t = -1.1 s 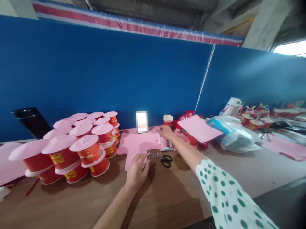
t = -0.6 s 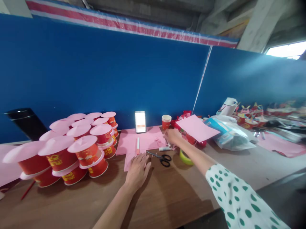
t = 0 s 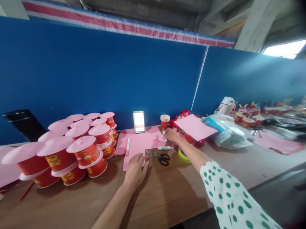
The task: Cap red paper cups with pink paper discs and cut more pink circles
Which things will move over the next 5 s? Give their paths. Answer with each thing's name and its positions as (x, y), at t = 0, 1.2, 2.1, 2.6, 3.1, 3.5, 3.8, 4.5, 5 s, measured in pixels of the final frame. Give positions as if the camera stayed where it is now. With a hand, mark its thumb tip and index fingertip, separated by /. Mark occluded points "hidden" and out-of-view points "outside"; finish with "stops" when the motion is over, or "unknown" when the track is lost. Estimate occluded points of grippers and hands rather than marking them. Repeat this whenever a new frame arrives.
white marker with dark red cap: (164, 136) (149, 142) stops
white glue stick: (164, 148) (164, 148) (164, 148) (164, 148) (164, 148) (164, 148) (162, 148) (151, 149) (144, 149)
yellow-green tape roll: (185, 156) hidden (185, 153) (212, 154) (216, 155) stops
pile of pink paper scraps: (159, 140) hidden (178, 139) (178, 139) (176, 138) (175, 137) (180, 140) stops
left hand: (147, 162)/(148, 158) (147, 162)/(149, 157) (147, 163)/(149, 159) (148, 163)/(150, 160) (148, 163)/(149, 159) (147, 163)/(149, 162) (149, 165)/(150, 166) (152, 153)/(151, 148) (146, 151)/(146, 147)

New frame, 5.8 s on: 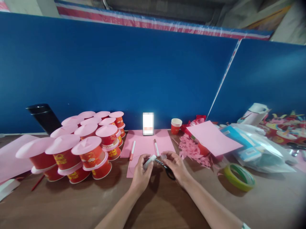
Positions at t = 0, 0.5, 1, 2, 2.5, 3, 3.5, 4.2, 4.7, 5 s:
white glue stick: (149, 161) (151, 163) (151, 164) (153, 165) (155, 165) (165, 152) (177, 144) (172, 141) (178, 144) (178, 144)
left hand: (152, 161)/(152, 156) (154, 162)/(154, 158) (154, 162)/(154, 159) (155, 164)/(156, 160) (156, 164)/(157, 162) (159, 169)/(159, 159) (162, 175)/(166, 168) (162, 174)/(166, 175) (160, 175)/(164, 170) (153, 173)/(157, 164)
right hand: (164, 159)/(163, 154) (164, 159)/(163, 154) (163, 161)/(162, 156) (162, 162)/(161, 157) (161, 163)/(160, 159) (172, 144)/(172, 141) (175, 136)/(176, 134) (176, 140)/(174, 138) (152, 147)/(152, 145) (129, 155)/(131, 153)

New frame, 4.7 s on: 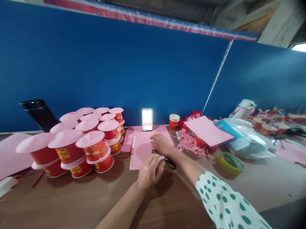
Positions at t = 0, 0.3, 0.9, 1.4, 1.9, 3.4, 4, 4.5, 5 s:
white marker with orange-red cap: (133, 145) (135, 140) (174, 132) hidden hidden hidden hidden hidden hidden
black-handled scissors: (169, 163) (169, 163) (169, 163) (169, 163) (169, 163) (166, 163) (167, 161) (157, 149) (157, 153)
pink paper piece with drawn circle: (140, 159) (140, 159) (140, 159) (140, 159) (140, 159) (144, 161) (143, 161) (151, 165) (150, 167)
left hand: (162, 164)/(166, 160) (156, 162)/(159, 154) (159, 162)/(162, 154) (159, 162)/(163, 155) (160, 162)/(163, 155) (143, 157)/(133, 154) (145, 157)/(135, 153) (150, 161)/(144, 158) (157, 164)/(148, 154)
right hand: (153, 141)/(152, 139) (130, 149)/(132, 147) (173, 136)/(174, 133) (183, 136)/(182, 135) (182, 134)/(181, 133) (174, 163)/(171, 164) (174, 163)/(166, 157) (160, 153)/(157, 144) (159, 153)/(157, 145)

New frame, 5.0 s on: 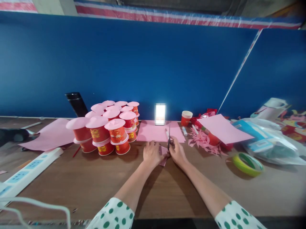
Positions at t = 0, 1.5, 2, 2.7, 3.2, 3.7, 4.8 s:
black-handled scissors: (169, 141) (171, 141) (175, 139) (174, 140) (178, 139) (174, 142) (179, 137)
pink paper piece with drawn circle: (162, 155) (161, 154) (158, 146) (161, 147) (162, 145) (160, 149) (160, 149)
left hand: (168, 154)/(160, 145) (165, 155)/(159, 143) (162, 140)/(156, 134) (165, 142)/(155, 133) (160, 140)/(150, 132) (158, 137)/(156, 134) (175, 164)/(173, 165)
right hand: (170, 144)/(169, 137) (167, 145)/(168, 139) (171, 143)/(171, 135) (168, 146)/(169, 138) (172, 143)/(172, 136) (170, 145)/(168, 139) (176, 138)/(174, 135)

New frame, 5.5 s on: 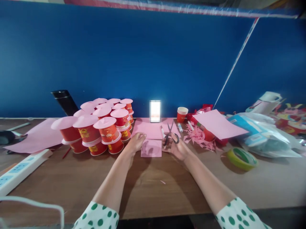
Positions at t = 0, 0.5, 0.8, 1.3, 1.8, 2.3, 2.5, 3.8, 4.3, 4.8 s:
black-handled scissors: (170, 134) (169, 135) (170, 135) (171, 134) (174, 134) (174, 135) (174, 135) (164, 143) stops
pink paper piece with drawn circle: (152, 148) (153, 145) (153, 143) (154, 140) (159, 135) (159, 135) (159, 136) (150, 132) stops
left hand: (147, 134)/(146, 135) (154, 142)/(147, 135) (154, 141)/(149, 136) (153, 137)/(149, 135) (155, 136)/(155, 137) (158, 139)/(156, 140) (157, 138)/(155, 140) (148, 134)/(147, 134) stops
right hand: (171, 133)/(166, 133) (170, 134)/(165, 135) (170, 135)/(166, 134) (166, 140)/(167, 133) (168, 138)/(170, 134) (167, 139)/(170, 133) (167, 139)/(169, 134) (160, 144)/(159, 143) stops

